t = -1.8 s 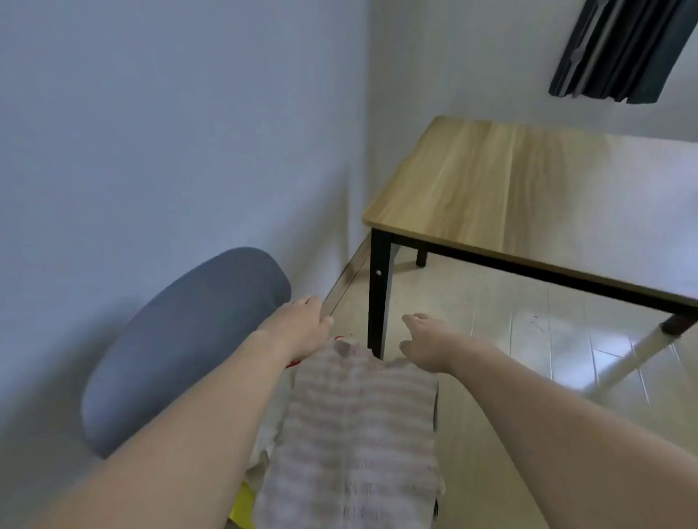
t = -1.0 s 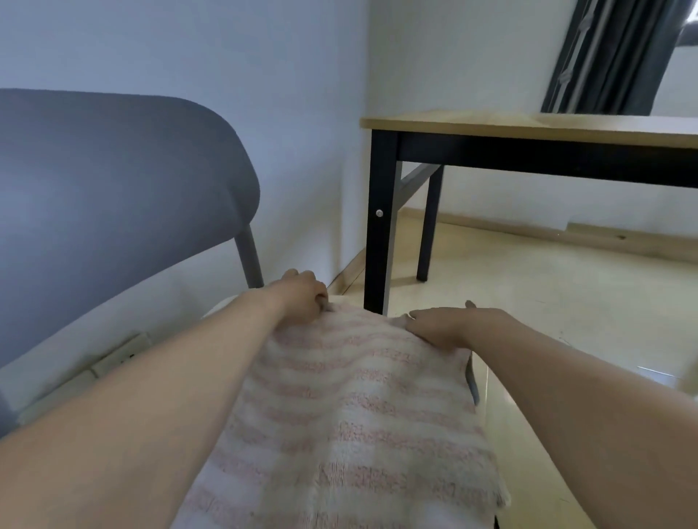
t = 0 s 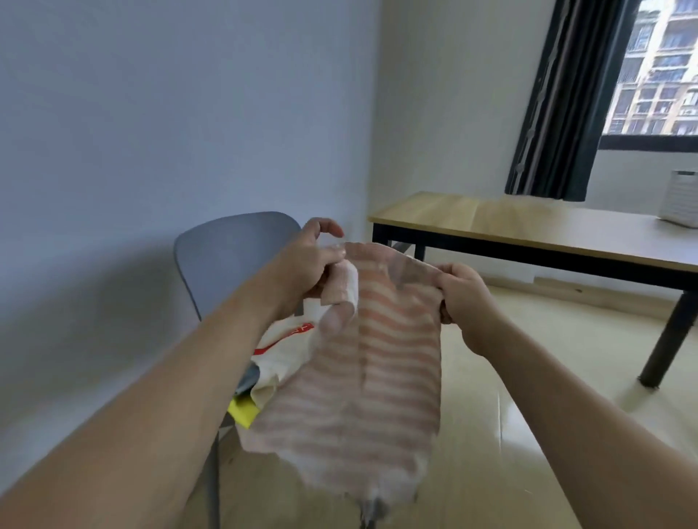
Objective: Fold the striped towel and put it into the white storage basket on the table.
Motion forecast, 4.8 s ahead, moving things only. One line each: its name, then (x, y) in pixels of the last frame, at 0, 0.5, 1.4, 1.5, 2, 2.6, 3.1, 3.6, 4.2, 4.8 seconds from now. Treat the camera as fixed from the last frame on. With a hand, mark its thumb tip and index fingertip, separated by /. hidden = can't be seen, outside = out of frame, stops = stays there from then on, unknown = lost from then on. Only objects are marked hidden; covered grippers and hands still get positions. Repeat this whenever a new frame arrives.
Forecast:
pink and white striped towel: (360, 376) outside outside outside outside outside outside (393, 516) (343, 293) outside
left hand: (340, 247)/(347, 236) (354, 382)/(378, 389) (416, 425)/(411, 441) (424, 438)/(408, 460) (384, 449)/(379, 450) (369, 407)/(370, 414) (375, 415)/(356, 406) (340, 311)/(344, 311) (295, 156)/(296, 160) (326, 494)/(337, 491)
right hand: (434, 275)/(422, 277) (435, 407)/(419, 415) (440, 459)/(449, 469) (452, 458)/(458, 471) (483, 490)/(495, 507) (487, 438)/(491, 447) (492, 433)/(494, 410) (435, 318)/(444, 325) (426, 169)/(429, 170) (447, 484)/(441, 479)

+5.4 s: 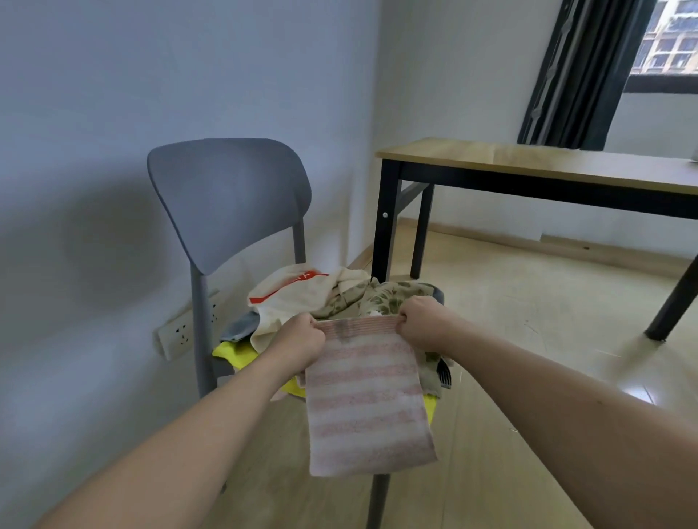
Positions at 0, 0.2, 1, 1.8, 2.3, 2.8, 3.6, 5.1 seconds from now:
pink and white striped towel: (366, 395) (372, 391) (378, 389) (386, 396) (396, 231) (396, 367) (396, 362) (376, 324)
left hand: (313, 328)/(321, 334) (319, 327)/(326, 330) (322, 344)/(333, 339) (319, 317)/(339, 302) (362, 176)/(375, 186) (390, 396)/(392, 390) (414, 393)/(417, 381) (338, 303)/(337, 323)
right hand: (401, 319)/(406, 333) (400, 315)/(397, 324) (407, 305)/(390, 300) (463, 334)/(448, 329) (472, 204)/(467, 205) (437, 431)/(429, 422) (457, 389)/(457, 396) (408, 293)/(400, 302)

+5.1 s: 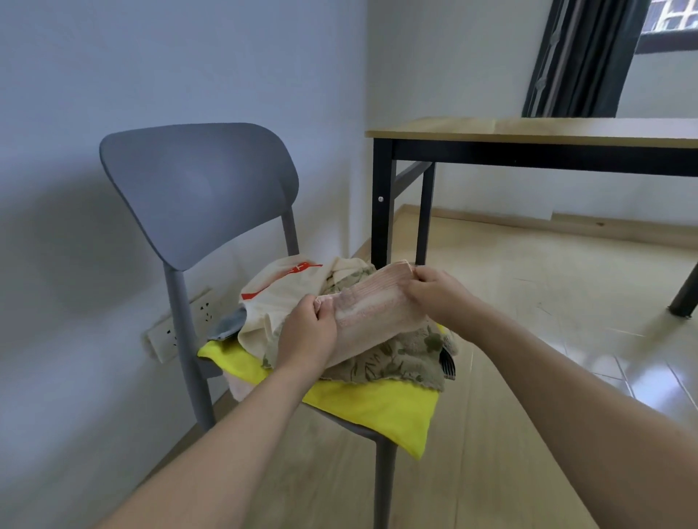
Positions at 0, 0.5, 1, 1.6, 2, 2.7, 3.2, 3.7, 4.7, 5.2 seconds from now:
pink and white striped towel: (369, 314) (364, 321) (362, 326) (388, 354) (429, 293) outside outside outside outside outside
left hand: (325, 294)/(326, 315) (325, 298)/(326, 307) (329, 290)/(341, 279) (364, 294)/(371, 313) (416, 243)/(397, 280) outside outside outside outside outside

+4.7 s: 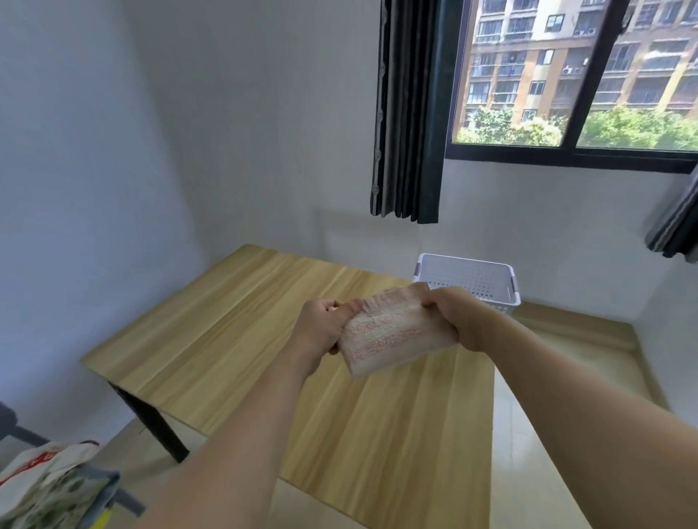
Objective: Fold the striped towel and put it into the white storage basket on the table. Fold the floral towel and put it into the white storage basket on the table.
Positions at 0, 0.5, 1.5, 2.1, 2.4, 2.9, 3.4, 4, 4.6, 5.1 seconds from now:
pink and white striped towel: (397, 330) (493, 277) (486, 295) (483, 311) (486, 295) (486, 295) (486, 295) hidden hidden hidden
left hand: (364, 300)/(350, 318) (464, 278)/(456, 286) (469, 297)/(465, 305) (467, 307)/(457, 314) (451, 263)/(445, 267) (398, 276)/(384, 272) (306, 318)/(289, 310) (97, 383)/(98, 363) outside outside
right hand: (420, 300)/(416, 309) (481, 240)/(487, 253) (478, 276)/(472, 280) (475, 289)/(469, 292) (478, 262)/(478, 261) (437, 270)/(426, 266) (363, 309)/(354, 299) (184, 368)/(187, 341) outside outside

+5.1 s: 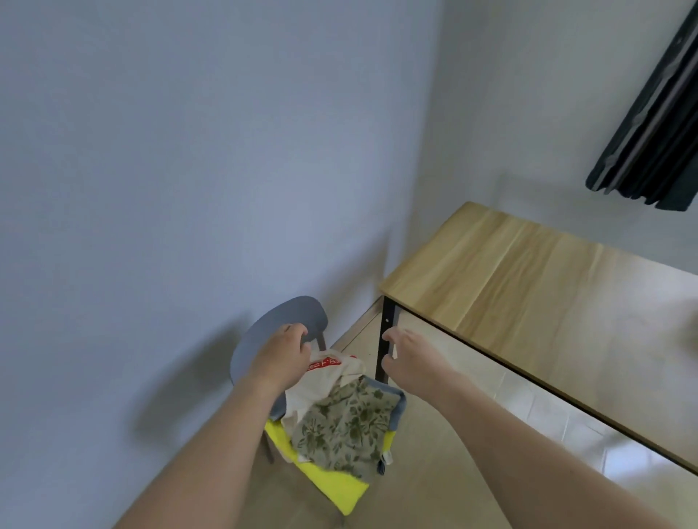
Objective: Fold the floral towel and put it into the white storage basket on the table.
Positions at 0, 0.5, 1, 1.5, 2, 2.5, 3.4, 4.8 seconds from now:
green floral towel: (347, 428) (347, 428) (347, 428) (343, 429) (339, 443) (306, 511) (303, 528) outside
left hand: (305, 338)/(306, 329) (280, 370)/(287, 367) (326, 451)/(332, 445) (324, 459)/(328, 458) (315, 446)/(317, 445) (276, 505)/outside outside (290, 525)/outside
right hand: (385, 352)/(384, 330) (339, 365)/(341, 356) (348, 448)/(349, 443) (336, 472)/(346, 455) (353, 463)/(351, 454) (337, 522)/(332, 505) outside/(306, 521) outside

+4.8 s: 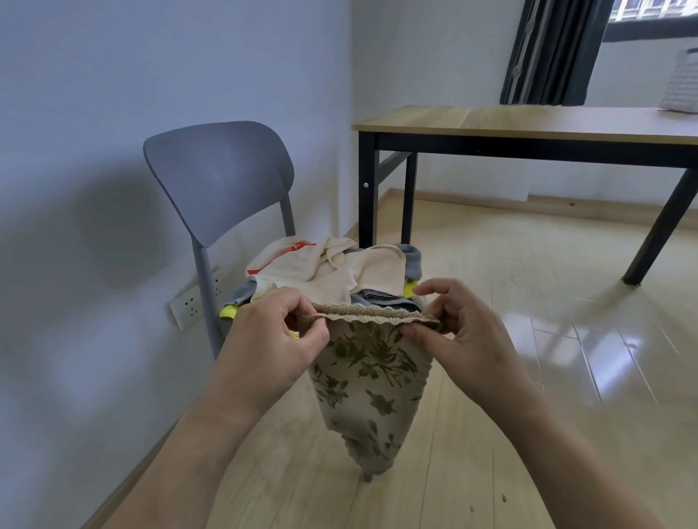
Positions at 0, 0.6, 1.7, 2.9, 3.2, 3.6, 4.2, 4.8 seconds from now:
green floral towel: (371, 376) (365, 364) (372, 354) (377, 284) (378, 351) (383, 346) (372, 345) (371, 348)
left hand: (323, 320)/(315, 329) (321, 290)/(323, 294) (331, 331)/(335, 337) (329, 291)/(345, 278) (345, 373)/(347, 369) (355, 357)/(364, 354) (337, 330)/(343, 329) (345, 324)/(351, 323)
right hand: (402, 331)/(409, 301) (395, 306)/(405, 302) (399, 331)/(397, 335) (404, 290)/(398, 278) (401, 379)/(409, 380) (402, 363)/(393, 347) (405, 358)/(393, 347) (397, 364)/(393, 360)

